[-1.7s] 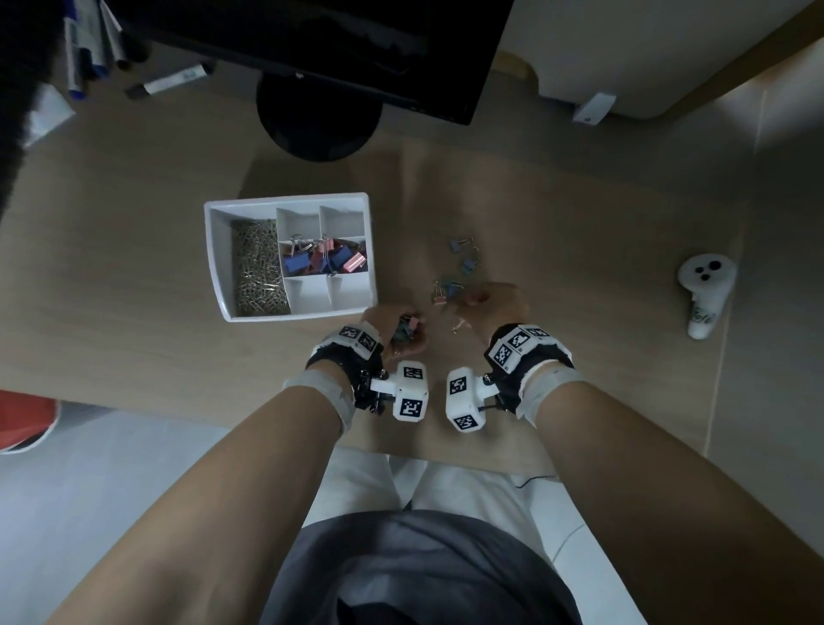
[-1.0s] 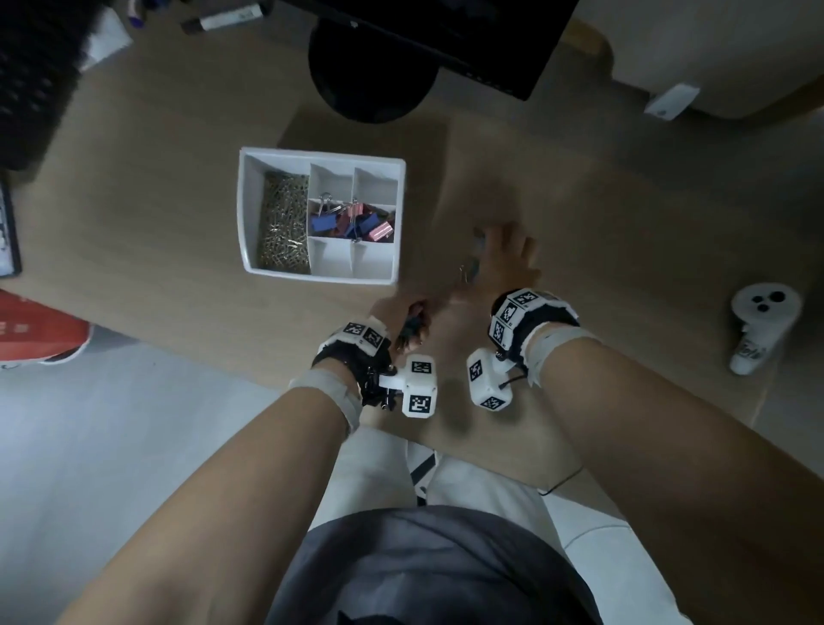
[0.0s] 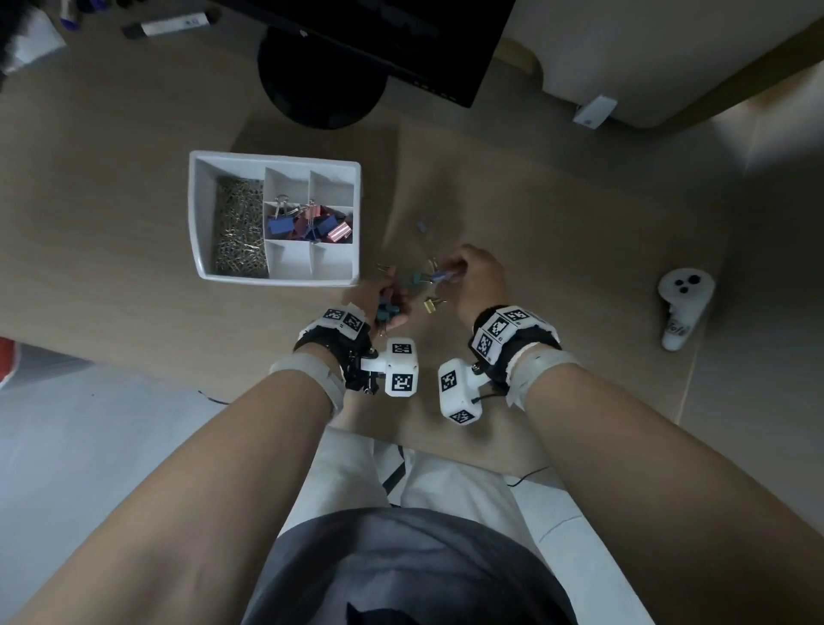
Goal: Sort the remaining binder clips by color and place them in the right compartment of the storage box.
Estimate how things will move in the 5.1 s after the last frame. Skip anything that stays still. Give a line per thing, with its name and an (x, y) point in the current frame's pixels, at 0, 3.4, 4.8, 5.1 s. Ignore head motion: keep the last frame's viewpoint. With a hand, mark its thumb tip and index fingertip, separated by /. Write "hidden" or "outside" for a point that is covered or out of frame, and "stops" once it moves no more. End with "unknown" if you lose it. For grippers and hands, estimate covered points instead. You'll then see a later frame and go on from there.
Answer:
bunch of small colored binder clips: (388, 308) (335, 314) (349, 315) (349, 309)
small yellow binder clip: (431, 304) (343, 304) hidden hidden
small dark binder clip: hidden (395, 276) (414, 295) (422, 281)
left hand: (392, 279)/(400, 288) (342, 292)/(348, 297) (353, 291)/(354, 304) (354, 289)/(360, 302)
right hand: (440, 290)/(440, 271) (399, 280)/(393, 277) (411, 299)/(407, 296) (410, 297)/(426, 260)

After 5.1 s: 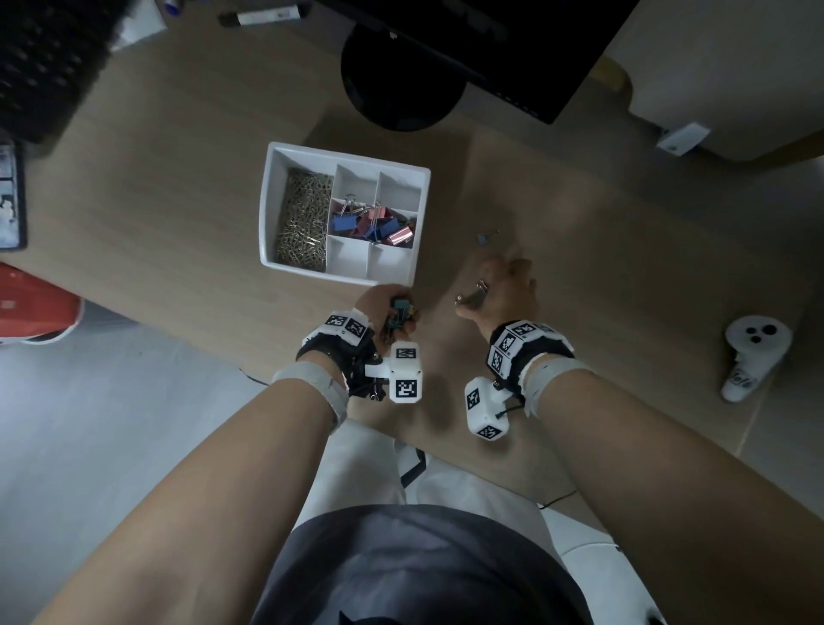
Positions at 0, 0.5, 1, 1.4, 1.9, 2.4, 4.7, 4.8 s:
bunch of small colored binder clips: (399, 314) (393, 314) (390, 294) (388, 289) (364, 273) (373, 262) hidden (385, 266)
small dark binder clip: (474, 294) (469, 296) (481, 268) (496, 264) hidden hidden hidden hidden
left hand: (406, 294)/(412, 310) (405, 296)/(408, 313) (398, 274)/(403, 286) (392, 266)/(401, 281) (360, 251)/(379, 263) (371, 239)/(380, 248) unknown
right hand: (460, 309)/(481, 273) (472, 296)/(468, 292) (471, 252)/(470, 249) (508, 213)/(495, 240) (492, 238)/(523, 223) (454, 242)/(440, 248) (420, 275)/(421, 277) (418, 275)/(418, 277)

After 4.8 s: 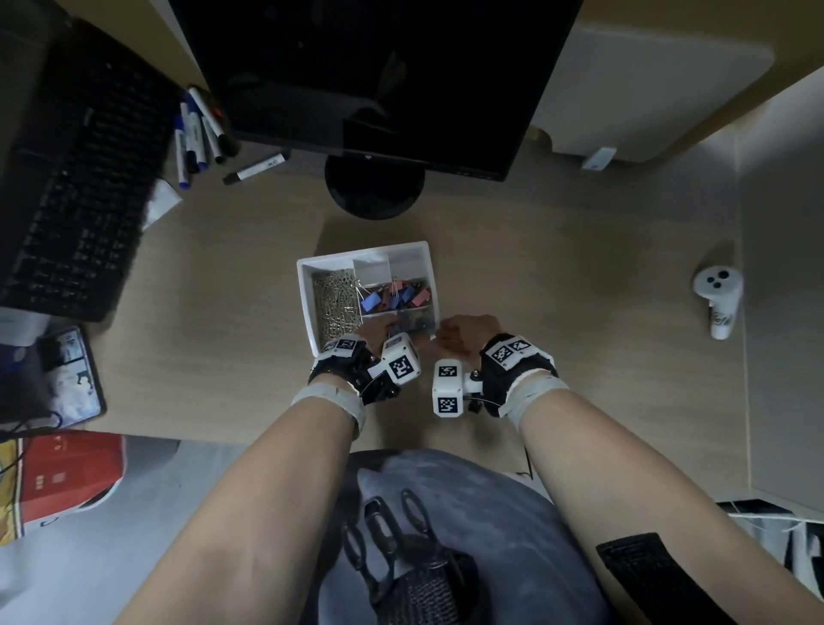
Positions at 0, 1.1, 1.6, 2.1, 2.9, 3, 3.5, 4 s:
white compartment storage box: (368, 296) (368, 296) (368, 296) (368, 296) (374, 298) (373, 297) (371, 298) (386, 295)
right hand: (444, 323)/(442, 325) (437, 322)/(439, 320) (439, 334)/(437, 332) (440, 338)/(435, 339) (369, 298)/(397, 314) (371, 296)/(400, 311) (407, 314)/(425, 329) (440, 333)/(438, 325)

